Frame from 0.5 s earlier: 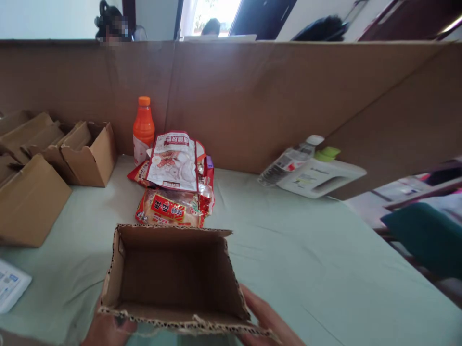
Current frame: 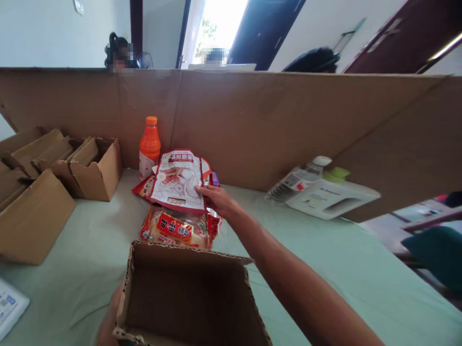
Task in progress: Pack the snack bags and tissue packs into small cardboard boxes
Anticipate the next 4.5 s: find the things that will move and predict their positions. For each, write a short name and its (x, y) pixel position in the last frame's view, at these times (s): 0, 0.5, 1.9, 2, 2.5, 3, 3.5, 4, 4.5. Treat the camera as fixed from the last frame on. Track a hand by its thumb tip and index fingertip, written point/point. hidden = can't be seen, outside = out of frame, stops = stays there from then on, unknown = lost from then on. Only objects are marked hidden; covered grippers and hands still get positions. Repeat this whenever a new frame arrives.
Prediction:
dark red and white snack bag: (178, 181) (204, 167) (99, 269) (124, 294) outside (247, 343) (211, 323) (211, 322) (189, 306)
taped cardboard box: (187, 303) (190, 297) (190, 297) (190, 297) (190, 297) (190, 297) (190, 297) (201, 301) (187, 296)
right hand: (192, 184)/(193, 190) (219, 158)/(233, 159) (174, 247)/(225, 284) (205, 248)/(250, 294) (290, 315)/(286, 306) (283, 320)/(285, 332) (248, 310)/(233, 302) (248, 313)/(231, 280) (230, 310)/(221, 321)

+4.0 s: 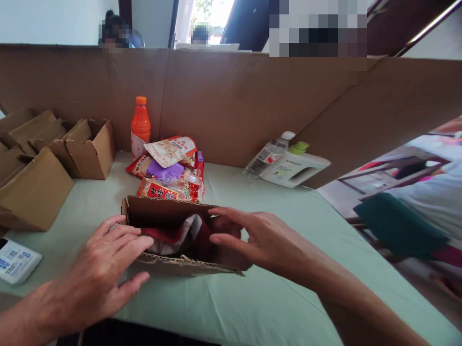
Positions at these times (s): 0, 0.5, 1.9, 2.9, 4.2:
dark red and white snack bag: (180, 236) (167, 234) (198, 237) (176, 240) (167, 249)
taped cardboard box: (180, 242) (170, 240) (170, 246) (168, 252) (168, 250)
left hand: (143, 263)/(154, 247) (140, 242)/(145, 248) (181, 239)/(181, 236) (170, 225)/(161, 226) (158, 250)/(153, 250)
right hand: (208, 234)/(200, 220) (198, 238)/(192, 248) (216, 258)/(209, 227) (196, 249)/(187, 242) (176, 251)/(170, 244)

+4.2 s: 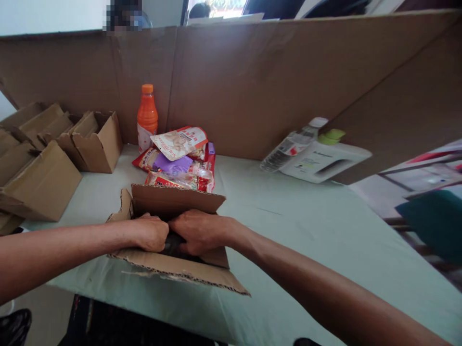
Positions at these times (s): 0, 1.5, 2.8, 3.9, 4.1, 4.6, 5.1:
dark red and white snack bag: (172, 244) (161, 218) (161, 218) hidden hidden hidden hidden
taped cardboard box: (173, 245) (175, 241) (169, 223) (163, 225) (169, 229) (217, 258) (317, 271)
left hand: (163, 245)/(158, 244) (130, 256)/(139, 225) (131, 232)/(133, 214) (139, 229)/(130, 211) (136, 238)/(138, 219) (174, 272)/(171, 236) (239, 256)/(239, 221)
right hand: (181, 247)/(176, 238) (199, 247)/(176, 233) (192, 254)/(175, 229) (187, 255)/(186, 231) (199, 277)/(193, 229) (248, 298)/(242, 257) (321, 313)/(331, 278)

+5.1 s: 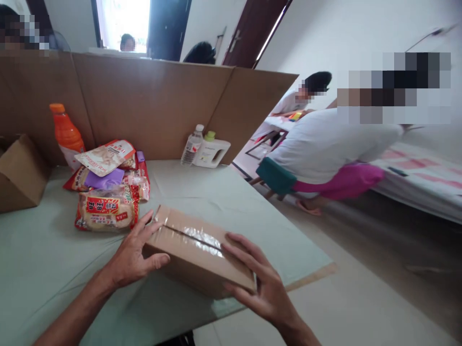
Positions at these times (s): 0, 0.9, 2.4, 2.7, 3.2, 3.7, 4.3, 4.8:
taped cardboard box: (199, 252) (233, 171) (229, 180) stops
red rice cracker bag: (107, 211) (107, 211) (126, 237) (166, 254) (167, 260) (113, 118) (75, 276) (85, 268)
small cardboard box: (20, 173) (20, 173) outside (26, 279) (58, 279) (56, 285) (82, 278) (92, 267)
left hand: (166, 258)/(163, 225) (132, 304)/(142, 290) outside outside outside/(0, 330) outside outside (6, 324)/(19, 318)
right hand: (225, 276)/(222, 246) (223, 179)/(219, 180) (138, 221)/(142, 220) (184, 233)/(181, 218) (169, 243)/(179, 242) (146, 187)/(155, 182) (110, 256)/(113, 265) (116, 250)/(123, 256)

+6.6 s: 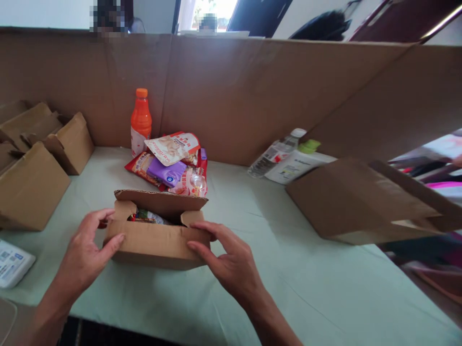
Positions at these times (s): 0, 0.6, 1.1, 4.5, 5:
small cardboard box: (159, 233) (162, 230) (182, 228) (355, 228) (355, 228)
small cardboard box: (70, 143) (70, 143) (70, 143) (130, 226) (174, 231)
left hand: (118, 231)/(113, 209) (119, 244)/(127, 221) (141, 236)/(149, 215) (107, 253)/(83, 221) (140, 258)/(119, 225)
right hand: (192, 240)/(193, 226) (193, 265)/(187, 220) (209, 262)/(209, 225) (170, 261)/(166, 209) (195, 167)/(189, 156)

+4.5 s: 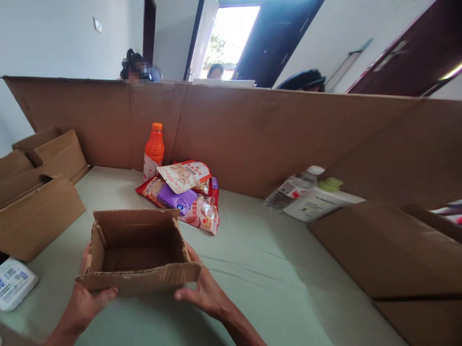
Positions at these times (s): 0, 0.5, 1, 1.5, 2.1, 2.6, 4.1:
small cardboard box: (139, 253) (184, 263) (184, 264) (176, 264) (198, 278) (198, 261) (205, 258)
white and orange snack pouch: (184, 176) (184, 176) (196, 154) (193, 177) (183, 232) (190, 259) (214, 282)
left hand: (114, 281)/(93, 241) (146, 291)/(127, 249) (144, 289)/(127, 249) (141, 294)/(115, 247) (154, 272)/(163, 269) (155, 273)/(164, 284) (161, 273)/(175, 284)
right hand: (180, 302)/(177, 238) (209, 196)/(203, 184) (203, 159)/(200, 163) unknown

